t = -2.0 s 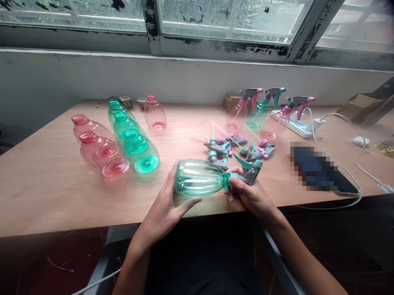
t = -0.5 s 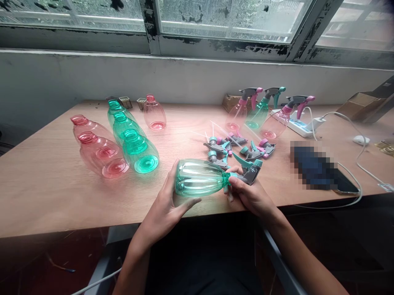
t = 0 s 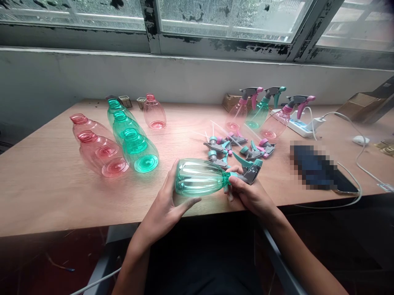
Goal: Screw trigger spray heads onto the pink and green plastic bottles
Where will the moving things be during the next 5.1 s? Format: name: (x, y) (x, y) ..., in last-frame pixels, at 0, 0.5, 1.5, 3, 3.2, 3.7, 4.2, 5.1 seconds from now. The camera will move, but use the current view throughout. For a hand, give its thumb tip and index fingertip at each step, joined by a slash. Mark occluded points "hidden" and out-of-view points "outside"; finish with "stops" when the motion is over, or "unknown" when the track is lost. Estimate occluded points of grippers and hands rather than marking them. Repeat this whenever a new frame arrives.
right hand: (229, 176)/(228, 176) (229, 177)/(228, 175) (229, 177)/(228, 176) (229, 176)/(228, 176) (229, 177)/(228, 175) (229, 177)/(228, 175) (229, 177)/(227, 176) (224, 183)/(224, 174)

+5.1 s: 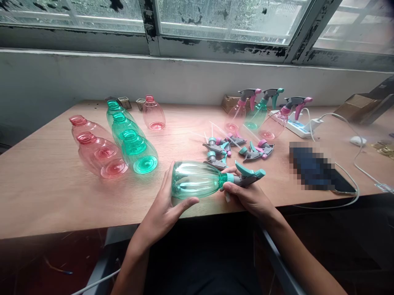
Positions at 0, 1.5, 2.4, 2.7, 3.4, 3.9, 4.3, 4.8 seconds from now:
left hand: (197, 195)/(184, 163) (195, 192)/(182, 163) (194, 194)/(177, 160) (196, 197)/(181, 162) (197, 196)/(179, 163) (196, 199)/(173, 160) stops

